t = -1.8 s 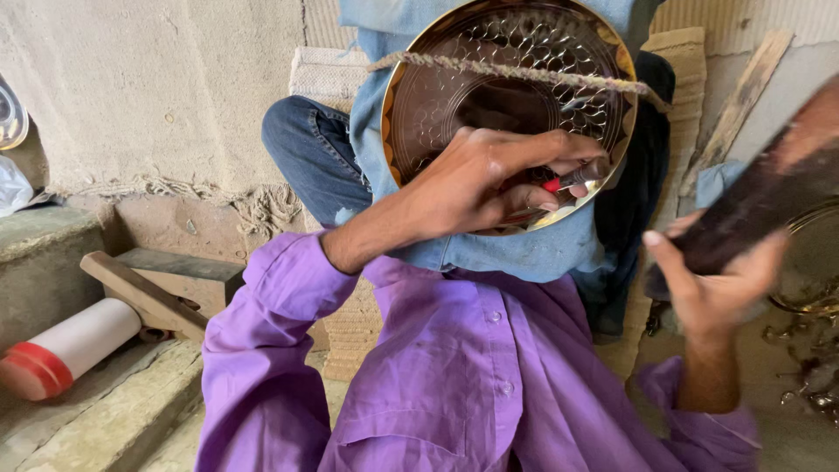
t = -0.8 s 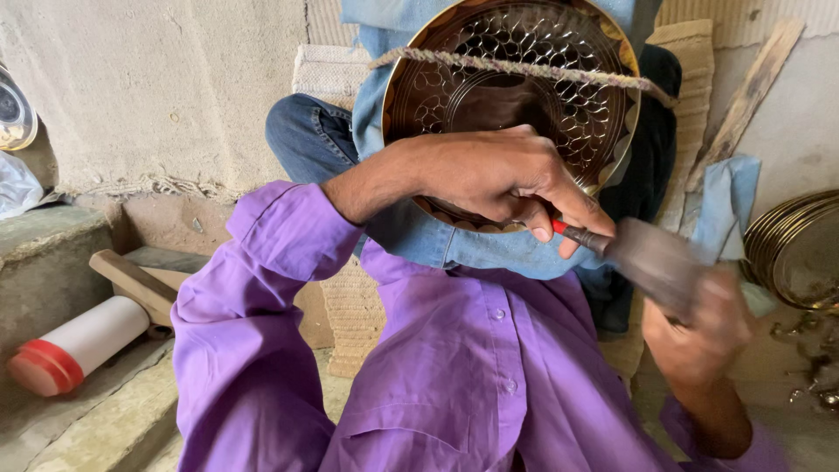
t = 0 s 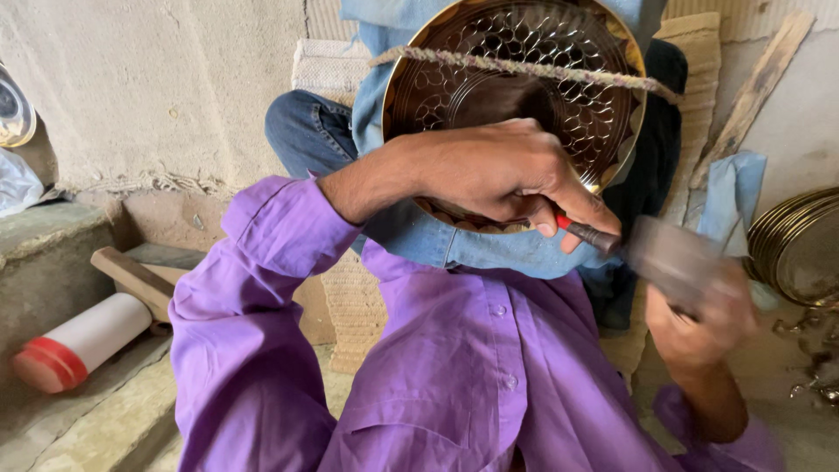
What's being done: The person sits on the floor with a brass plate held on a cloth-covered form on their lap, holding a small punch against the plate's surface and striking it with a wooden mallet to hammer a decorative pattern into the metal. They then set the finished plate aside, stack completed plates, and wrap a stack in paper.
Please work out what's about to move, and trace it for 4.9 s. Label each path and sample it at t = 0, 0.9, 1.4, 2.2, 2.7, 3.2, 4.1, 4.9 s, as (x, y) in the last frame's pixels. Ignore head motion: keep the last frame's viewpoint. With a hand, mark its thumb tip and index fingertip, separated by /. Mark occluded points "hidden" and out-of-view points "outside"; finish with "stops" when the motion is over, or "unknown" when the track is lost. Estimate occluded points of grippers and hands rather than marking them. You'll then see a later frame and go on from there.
small metal punch with red band: (579, 231) (506, 153) (497, 142) (573, 207) (577, 218) (569, 234) (500, 147) (557, 170)
dark wooden mallet: (676, 266) (633, 126) (653, 119) (721, 257) (677, 263) (683, 306) (703, 85) (775, 215)
left hand: (538, 228)/(614, 230) (513, 172)/(503, 118) (517, 161)/(496, 115) (547, 217)/(610, 194) (545, 225)/(622, 217) (536, 237)/(609, 244) (510, 164)/(498, 116) (539, 181)/(587, 138)
right hand: (666, 275)/(750, 303) (722, 175)/(680, 98) (737, 169)/(707, 83) (675, 272)/(734, 252) (652, 271)/(717, 273) (645, 279)/(684, 289) (719, 159)/(715, 94) (726, 210)/(748, 196)

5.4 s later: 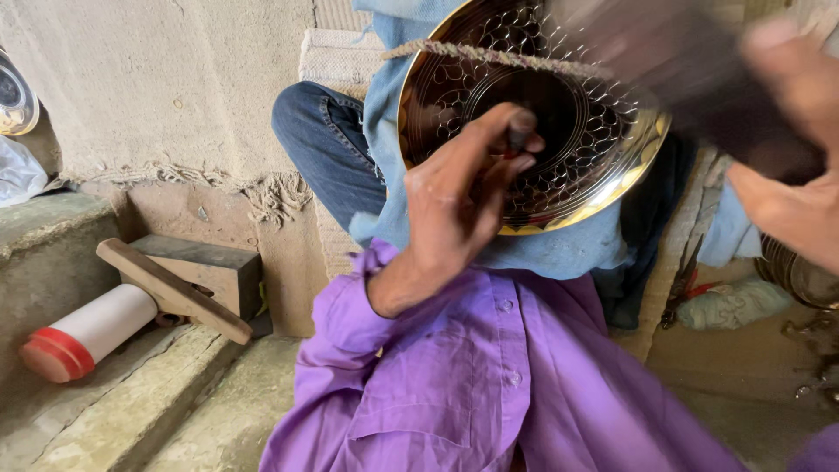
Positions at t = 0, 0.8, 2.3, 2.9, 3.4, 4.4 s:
small metal punch with red band: (515, 139) hidden (531, 148) (576, 178) (585, 192) (573, 184)
dark wooden mallet: (695, 85) (613, 116) (767, 184) (770, 246) (710, 189) (681, 174)
left hand: (518, 157)/(518, 114) (499, 166)/(456, 158) (543, 171)/(541, 111) (549, 203)/(592, 152) (562, 218)/(620, 166) (559, 206)/(612, 147)
right hand: (711, 152)/(706, 110) (772, 123)/(644, 84) (650, 191)/(723, 166) (685, 261)/(790, 227) (715, 261)/(751, 226) (718, 223)/(745, 202)

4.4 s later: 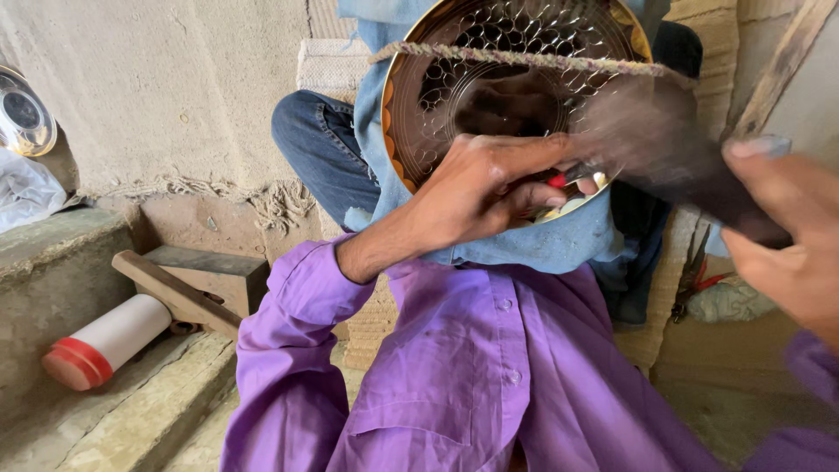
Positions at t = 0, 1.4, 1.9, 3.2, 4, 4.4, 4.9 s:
small metal punch with red band: (566, 178) (510, 135) (511, 135) (540, 150) (538, 153) (528, 139) (474, 148)
dark wooden mallet: (682, 164) (788, 176) (658, 84) (732, 116) (675, 142) (698, 94) (612, 107)
left hand: (554, 201)/(602, 139) (511, 155)/(507, 102) (505, 154)/(516, 102) (529, 172)/(550, 111) (530, 177)/(560, 117) (508, 165)/(525, 111) (490, 161)/(468, 112)
right hand: (722, 213)/(749, 189) (721, 192)/(740, 194) (718, 158)/(739, 79) (707, 203)/(726, 168) (715, 205)/(739, 188) (698, 182)/(712, 93) (711, 136)/(633, 67)

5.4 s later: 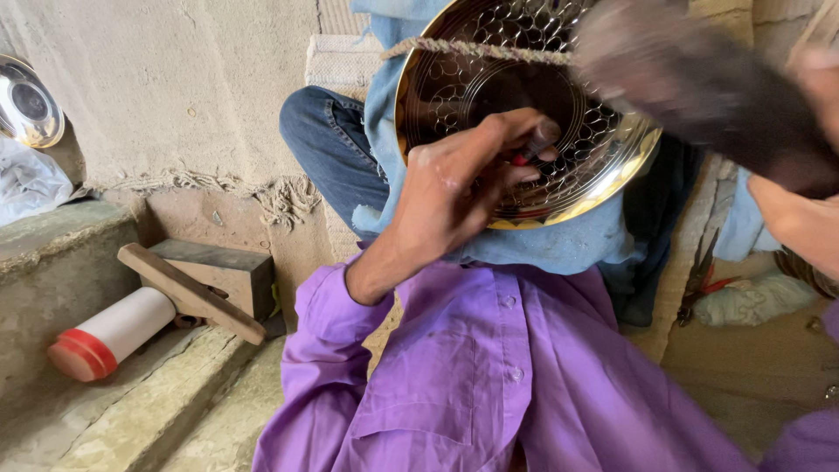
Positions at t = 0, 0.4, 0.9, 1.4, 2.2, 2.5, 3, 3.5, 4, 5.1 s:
small metal punch with red band: (531, 148) (544, 157) (570, 203) (498, 141) (546, 159) (561, 189) (556, 238) (552, 169) (544, 159) (543, 163)
dark wooden mallet: (708, 98) (664, 150) (735, 237) (664, 171) (705, 133) (677, 213) (675, 286) (754, 205) (651, 169) (720, 135)
left hand: (524, 170)/(537, 118) (532, 177)/(557, 123) (526, 206)/(601, 184) (508, 160)/(497, 109) (535, 186)/(566, 125) (535, 209)/(592, 161) (530, 241)/(597, 248) (522, 180)/(577, 142) (528, 183)/(564, 123) (519, 186)/(561, 135)
right hand: (757, 155)/(758, 82) (701, 222)/(732, 142) (653, 260)/(745, 229) (696, 221)/(728, 171) (702, 217)/(731, 130) (665, 266)/(731, 216) (625, 270)/(666, 262) (681, 248)/(790, 228) (678, 225)/(729, 161) (685, 222)/(717, 140)

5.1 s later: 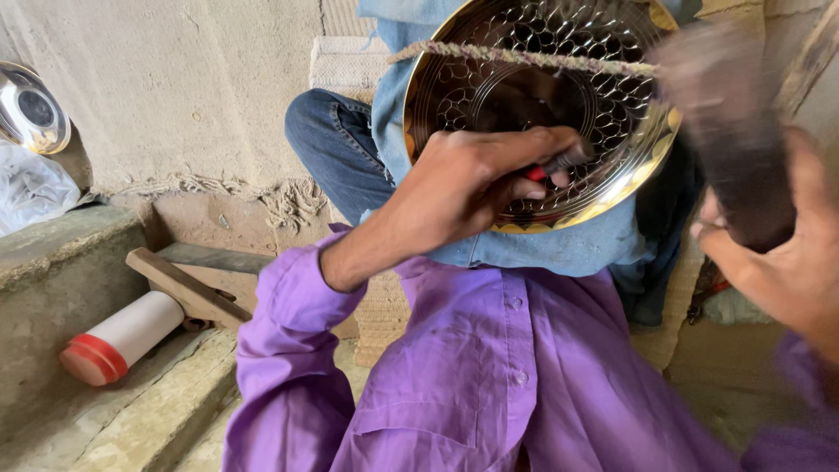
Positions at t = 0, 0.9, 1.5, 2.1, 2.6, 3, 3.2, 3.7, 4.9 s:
small metal punch with red band: (552, 165) (567, 182) (559, 180) (503, 145) (464, 142) (546, 162) (550, 164) (559, 197) (549, 179)
dark wooden mallet: (732, 134) (679, 232) (661, 196) (633, 131) (628, 112) (701, 169) (774, 259) (693, 226) (737, 203)
left hand: (527, 188)/(570, 137) (510, 185)/(595, 162) (524, 198)/(592, 155) (500, 169)/(502, 116) (492, 160)/(462, 114) (533, 184)/(570, 124) (523, 189)/(572, 128) (521, 205)/(603, 179) (529, 193)/(587, 147)
right hand: (696, 222)/(729, 139) (641, 267)/(724, 236) (666, 250)/(718, 186) (707, 177)/(705, 79) (732, 153)/(696, 74) (692, 228)/(761, 173) (691, 248)/(769, 203) (627, 272)/(683, 232) (651, 260)/(719, 225)

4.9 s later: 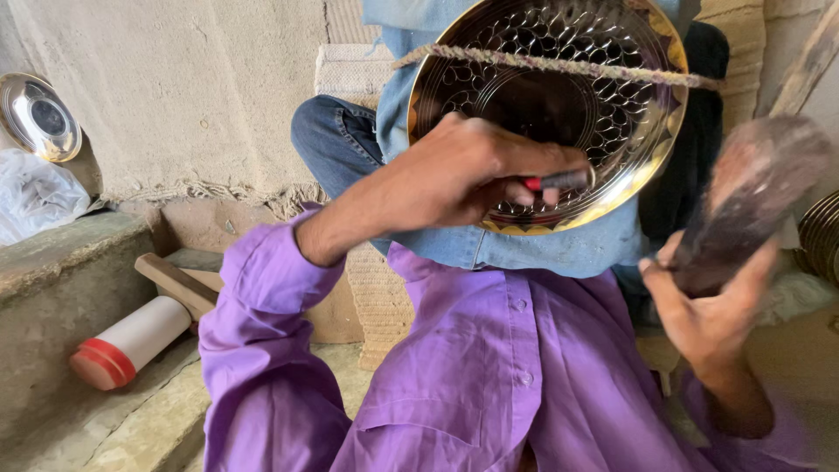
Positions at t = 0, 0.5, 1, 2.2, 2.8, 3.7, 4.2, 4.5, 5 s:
small metal punch with red band: (552, 181) (542, 163) (487, 146) (501, 151) (517, 156) (528, 156) (415, 55) (419, 83) (403, 94)
dark wooden mallet: (741, 203) (786, 166) (628, 128) (647, 113) (654, 125) (671, 168) (690, 225) (712, 212) (723, 187)
left hand: (532, 195)/(589, 149) (528, 186)/(565, 124) (485, 170)/(489, 112) (507, 177)/(500, 129) (517, 179)/(512, 131) (525, 173)/(536, 135) (424, 78)/(411, 27) (414, 98)/(407, 69) (414, 112)/(397, 72)
right hand: (656, 261)/(724, 226) (691, 227)/(716, 211) (731, 162)/(710, 80) (723, 191)/(681, 109) (727, 176)/(706, 97) (698, 228)/(724, 144) (605, 294)/(652, 220) (601, 295)/(667, 203) (604, 270)/(679, 176)

